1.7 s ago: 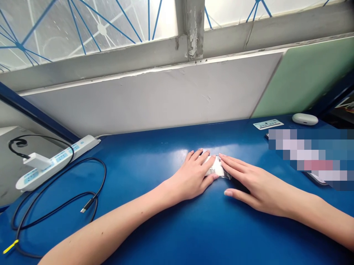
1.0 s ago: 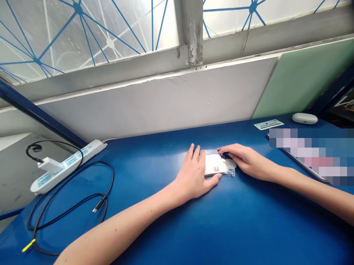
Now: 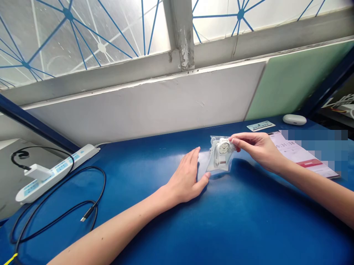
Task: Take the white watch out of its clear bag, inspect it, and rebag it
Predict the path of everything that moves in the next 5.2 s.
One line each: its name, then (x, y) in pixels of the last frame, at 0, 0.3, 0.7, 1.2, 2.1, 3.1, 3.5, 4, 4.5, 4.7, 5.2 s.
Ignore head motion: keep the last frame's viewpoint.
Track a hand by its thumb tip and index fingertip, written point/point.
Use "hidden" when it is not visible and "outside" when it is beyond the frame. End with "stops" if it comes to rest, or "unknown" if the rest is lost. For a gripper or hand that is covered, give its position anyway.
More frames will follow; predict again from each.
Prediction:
white wristwatch: (222, 152) (215, 164) (217, 168) (216, 168) (216, 168) (217, 167) (217, 167) (217, 168) (216, 167) (216, 167) (215, 163)
clear plastic bag with white label: (220, 155) (218, 170) (220, 173) (218, 171) (217, 171) (218, 170) (219, 170) (218, 170) (217, 169) (217, 169) (215, 165)
left hand: (209, 175)/(201, 150) (213, 187)/(206, 147) (220, 194)/(211, 156) (212, 185)/(208, 157) (215, 192)/(209, 156) (214, 189)/(207, 155) (216, 191)/(209, 155) (217, 192)/(209, 155) (216, 190)/(207, 153) (216, 190)/(207, 153) (206, 173)/(204, 153)
right hand: (231, 142)/(226, 142) (222, 151)/(215, 151) (221, 155)/(214, 152) (225, 183)/(215, 152) (232, 187)/(218, 150) unknown

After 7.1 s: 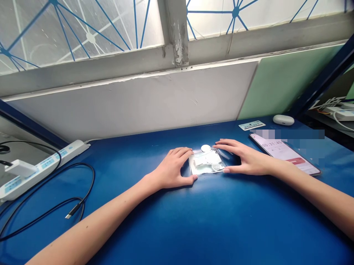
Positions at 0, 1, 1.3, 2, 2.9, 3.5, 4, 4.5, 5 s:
left hand: (196, 179)/(196, 155) (199, 176)/(198, 154) (198, 176)/(198, 154) (199, 177)/(197, 153) (200, 177)/(194, 153) (198, 177)/(193, 153) (199, 177)/(194, 152) (192, 162)/(195, 157) (194, 165)/(196, 157)
right hand: (226, 173)/(213, 147) (226, 172)/(214, 148) (225, 172)/(213, 148) (226, 171)/(213, 148) (225, 171)/(213, 148) (225, 171)/(214, 148) (225, 169)/(215, 148) (224, 165)/(214, 157) (223, 155)/(216, 144)

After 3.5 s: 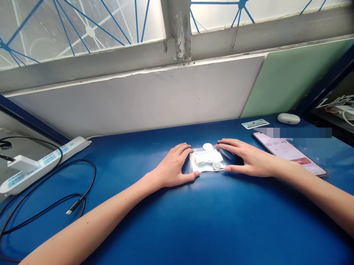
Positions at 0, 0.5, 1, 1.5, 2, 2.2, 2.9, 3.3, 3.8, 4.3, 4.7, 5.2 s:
left hand: (199, 175)/(194, 151) (200, 175)/(195, 150) (192, 160)/(196, 155) (194, 163)/(197, 156) (200, 175)/(196, 151) (201, 177)/(196, 153) (201, 178)/(199, 153) (200, 178)/(197, 153) (199, 176)/(197, 151) (198, 176)/(197, 152) (199, 177)/(198, 151) (200, 178)/(199, 155)
right hand: (226, 170)/(216, 147) (226, 168)/(216, 147) (226, 164)/(216, 155) (225, 154)/(217, 142) (224, 155)/(216, 148) (225, 164)/(213, 149) (226, 174)/(214, 148) (226, 175)/(215, 147) (226, 174)/(216, 147) (224, 172)/(215, 147) (216, 167)/(213, 151) (222, 160)/(212, 152)

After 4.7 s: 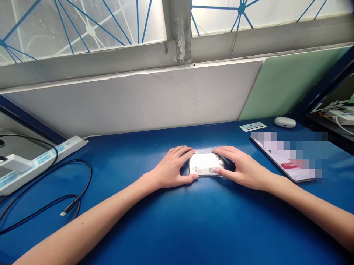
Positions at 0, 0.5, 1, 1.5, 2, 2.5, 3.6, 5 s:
right hand: (214, 169)/(211, 153) (220, 162)/(210, 154) (222, 163)/(208, 153) (225, 158)/(215, 158) (221, 162)/(211, 156) (220, 166)/(211, 158) (217, 167)/(212, 158) (219, 166)/(212, 161)

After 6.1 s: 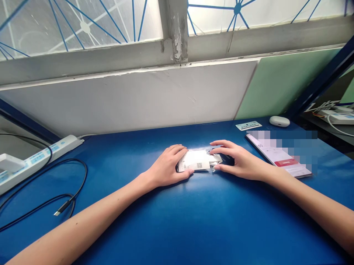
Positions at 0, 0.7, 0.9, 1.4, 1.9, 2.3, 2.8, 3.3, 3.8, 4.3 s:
white wristwatch: (215, 159) (217, 158) (218, 159) (219, 157) (219, 139) (211, 147) (212, 153) (190, 139) (193, 142) (192, 142)
clear plastic bag with white label: (196, 160) (196, 162) (196, 161) (196, 161) (197, 161) (199, 161) (209, 164) stops
left hand: (192, 173)/(192, 153) (193, 174)/(191, 154) (193, 173)/(190, 153) (191, 172)/(191, 155) (190, 171)/(188, 154) (190, 164)/(184, 136) (200, 165)/(207, 158) (201, 145)/(211, 157) (198, 149)/(208, 158) (202, 151)/(210, 162)
right hand: (216, 168)/(209, 155) (218, 169)/(210, 156) (216, 167)/(213, 157) (223, 165)/(215, 159) (227, 146)/(221, 136) (221, 153)/(215, 142) (208, 159)/(204, 153) (183, 129)/(171, 133) (192, 120)/(175, 129) (192, 123)/(174, 132)

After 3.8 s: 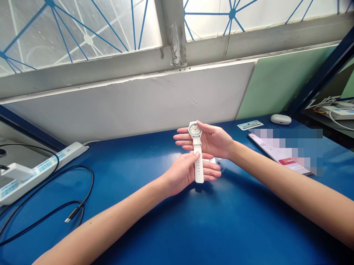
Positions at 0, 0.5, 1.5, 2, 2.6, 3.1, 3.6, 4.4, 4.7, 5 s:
white wristwatch: (197, 144) (196, 144) (198, 141) (209, 127) (189, 135) (195, 143) (197, 147) (196, 147) (193, 141) (192, 150)
left hand: (202, 150)/(212, 159) (206, 152)/(215, 162) (207, 155)/(210, 161) (217, 166)/(220, 171) (199, 148)/(201, 147) (210, 155)/(214, 162) (207, 158)/(213, 164) (202, 153)/(211, 160) (197, 147)/(203, 153) (191, 152)/(195, 149)
right hand: (195, 122)/(179, 132) (195, 125)/(178, 134) (187, 133)/(175, 136) (210, 106)/(197, 110) (189, 129)/(186, 129) (192, 120)/(181, 132) (194, 115)/(176, 130) (195, 115)/(177, 130) (192, 119)/(177, 126) (199, 156)/(186, 150)

